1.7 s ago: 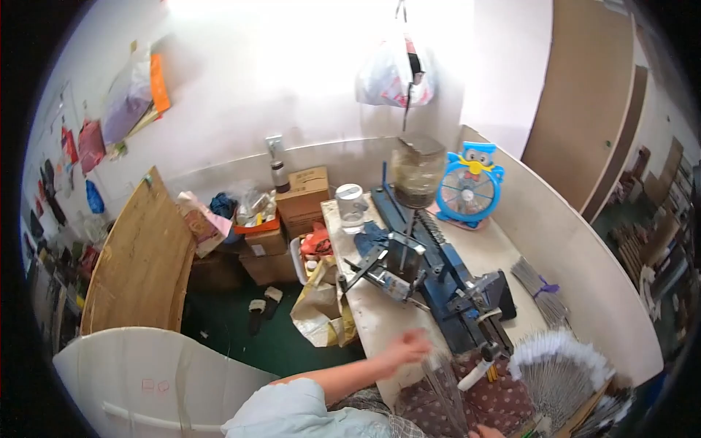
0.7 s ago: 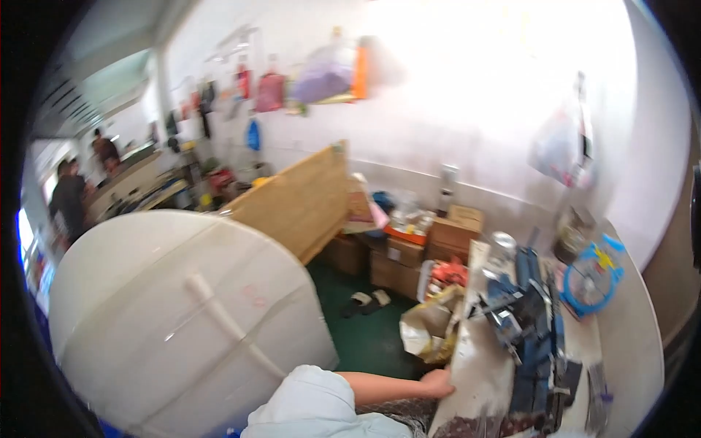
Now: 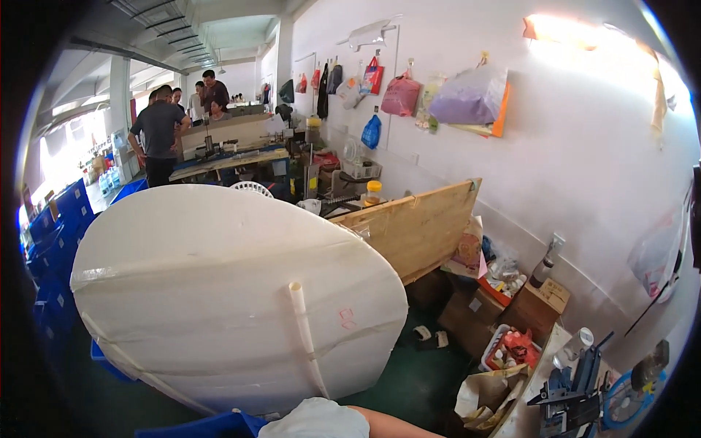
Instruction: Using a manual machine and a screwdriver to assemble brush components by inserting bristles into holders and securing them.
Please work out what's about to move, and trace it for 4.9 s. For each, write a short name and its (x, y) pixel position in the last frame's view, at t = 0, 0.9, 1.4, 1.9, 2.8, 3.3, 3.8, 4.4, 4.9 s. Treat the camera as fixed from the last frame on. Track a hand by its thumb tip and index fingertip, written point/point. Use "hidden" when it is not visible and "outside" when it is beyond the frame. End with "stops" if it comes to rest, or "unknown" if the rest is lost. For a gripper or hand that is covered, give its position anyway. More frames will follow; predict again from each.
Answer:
left hand: outside (503, 422)/(502, 434) outside outside outside outside outside outside outside

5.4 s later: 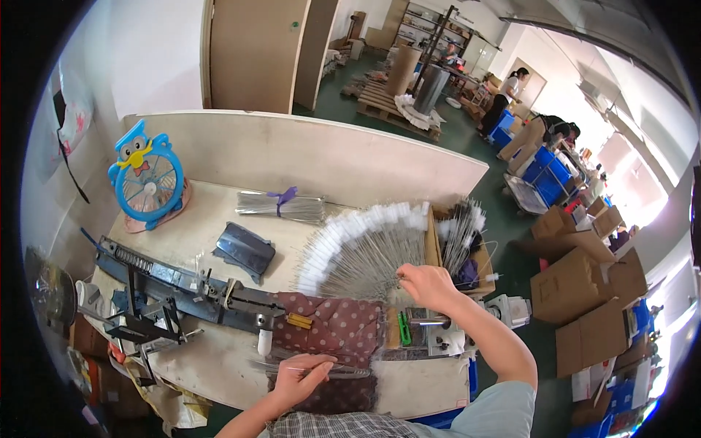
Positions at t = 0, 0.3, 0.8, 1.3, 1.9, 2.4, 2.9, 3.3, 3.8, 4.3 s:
yellow bristle clip tool: (299, 321) (299, 321) (299, 321) (299, 321) (299, 321) (299, 321) (307, 327) (324, 342) (351, 316) (338, 314)
white clamp lever handle: (264, 341) (264, 341) (264, 341) (264, 341) (294, 337) (286, 337) (284, 342) (284, 342) (284, 342) hidden
wire brush with white bristles: (312, 368) (337, 351) (381, 313) (338, 320) (329, 312) (338, 319) stops
tuft of white bristles: hidden hidden hidden hidden hidden hidden hidden hidden (331, 315) (301, 309)
left hand: (327, 366)/(331, 360) (345, 349)/(349, 342) (379, 313)/(385, 314) (331, 333)/(334, 326) (304, 337)/(299, 352) (303, 338)/(301, 337) (205, 341)/(216, 344) (192, 339)/(200, 340) (329, 322)/(337, 325) (302, 318)/(311, 320)
right hand: (403, 283)/(403, 276) (395, 274)/(396, 266) (411, 318)/(410, 308) (354, 322)/(352, 317) (295, 311)/(297, 308) (327, 337)/(320, 330) (311, 331)/(310, 320) (338, 341)/(328, 333) (361, 318)/(357, 309) (350, 317)/(346, 310)

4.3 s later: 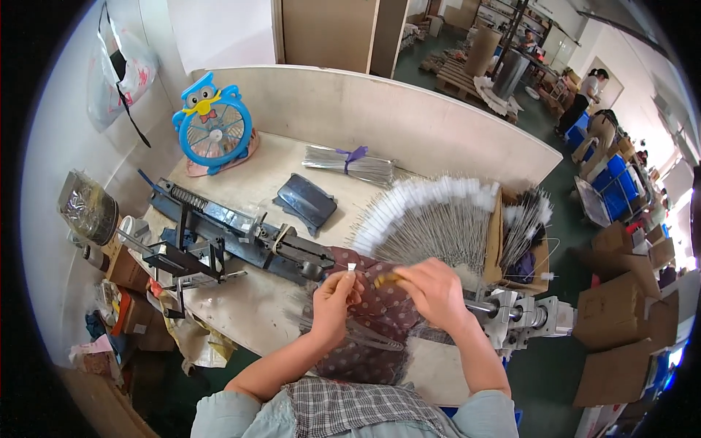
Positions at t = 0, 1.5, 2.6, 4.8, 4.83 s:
yellow bristle clip tool: (388, 278) (362, 268) (361, 267) (346, 283) (346, 283)
black bristle feeder lever: (180, 301) (180, 301) (180, 301) (164, 291) (169, 290)
tuft of white bristles: (352, 267) (363, 268) (358, 267) (366, 275) (366, 275)
left hand: (351, 276)/(359, 280) (357, 277)/(361, 274) (350, 272)/(353, 273) (158, 294)/(166, 295) (163, 295)/(172, 296)
right hand: (400, 284)/(397, 275) (371, 281)/(367, 269) (367, 283)/(367, 268) (398, 337)/(402, 336) (400, 336)/(403, 335)

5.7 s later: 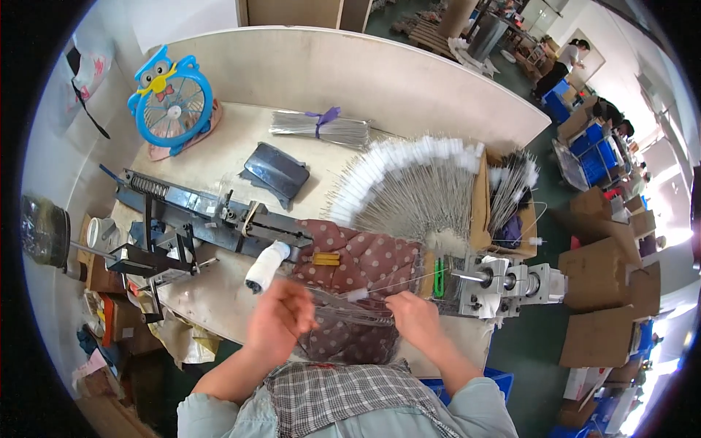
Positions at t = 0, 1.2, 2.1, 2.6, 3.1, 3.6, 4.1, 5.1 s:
yellow bristle clip tool: (325, 260) (325, 260) (325, 260) (325, 260) (325, 260) (333, 272) (355, 264) (348, 240)
white clamp lever handle: (266, 267) (266, 267) (266, 267) (318, 279) (305, 272) (311, 274) (311, 274) hidden
left hand: (281, 280)/(305, 295) (433, 279)/(443, 260) (318, 298)/(319, 297) (324, 272)/(307, 285) (324, 279)/(316, 277) (206, 269)/(216, 272) (259, 277)/(265, 281) (328, 248)/(337, 254)
right hand: (392, 307)/(389, 302) (421, 305)/(419, 298) (324, 253)/(327, 248) (324, 245)/(328, 244) (341, 276)/(340, 270) (339, 278)/(344, 269) (369, 270)/(368, 256) (349, 244)/(351, 237)

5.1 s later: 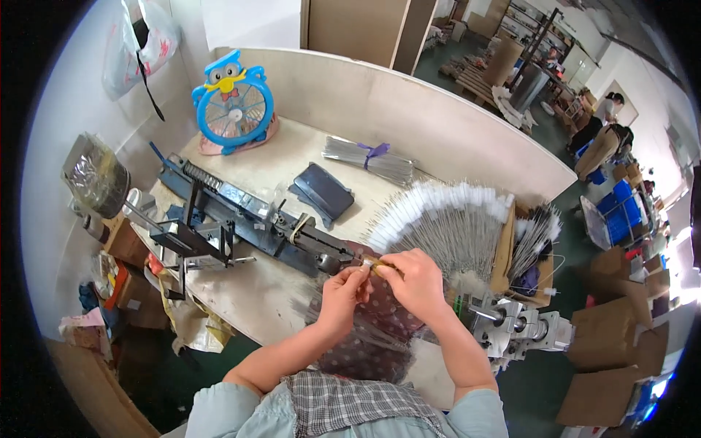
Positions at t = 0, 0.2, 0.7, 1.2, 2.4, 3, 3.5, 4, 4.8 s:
yellow bristle clip tool: (382, 264) (377, 272) (377, 270) (378, 266) (372, 266) (372, 267) (369, 263) (371, 280) (371, 280)
left hand: (362, 268)/(369, 275) (357, 267)/(371, 279) (351, 266)/(365, 265) (364, 268)/(366, 266) (360, 268)/(364, 270) (359, 267)/(362, 271) (365, 268)/(368, 265) (333, 262)/(358, 268) (176, 279)/(185, 277)
right hand: (383, 267)/(385, 262) (384, 267)/(383, 263) (371, 274)/(376, 256) (384, 280)/(384, 266) (377, 277)/(379, 263) (377, 279)/(378, 264) (379, 279)/(380, 264) (393, 287)/(395, 277) (399, 337)/(397, 330)

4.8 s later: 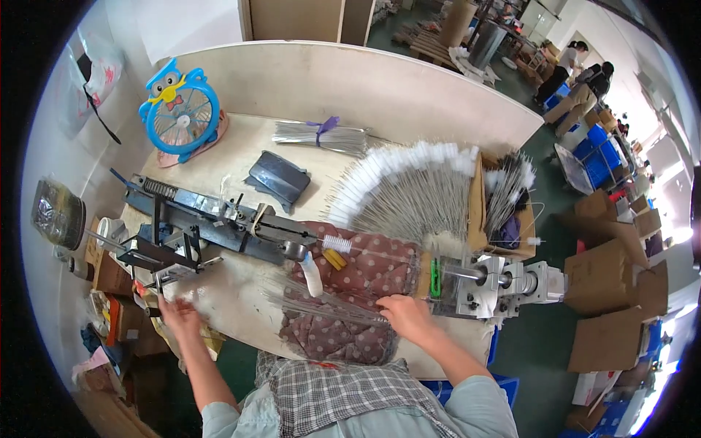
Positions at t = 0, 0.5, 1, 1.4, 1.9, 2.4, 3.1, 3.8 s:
white clamp lever handle: (312, 275) (312, 275) (286, 255) (251, 255) (251, 255) (272, 264) (319, 276) (311, 274)
thin folded metal wire: hidden hidden hidden (470, 168) (404, 243) (386, 259) (375, 252) (381, 253)
left hand: (162, 295)/(170, 291) (201, 295)/(209, 296) (287, 241)/(306, 254) (379, 294)/(384, 288) (409, 250)/(413, 242) (277, 265)/(301, 275) (317, 262)/(318, 265) (207, 268)/(219, 271)
right hand: (383, 311)/(380, 304) (391, 309)/(388, 305) (396, 311)/(391, 306) (472, 263)/(471, 248) (431, 256)/(432, 251) (320, 249)/(325, 247) (342, 248)/(342, 239) (340, 280)/(344, 270)

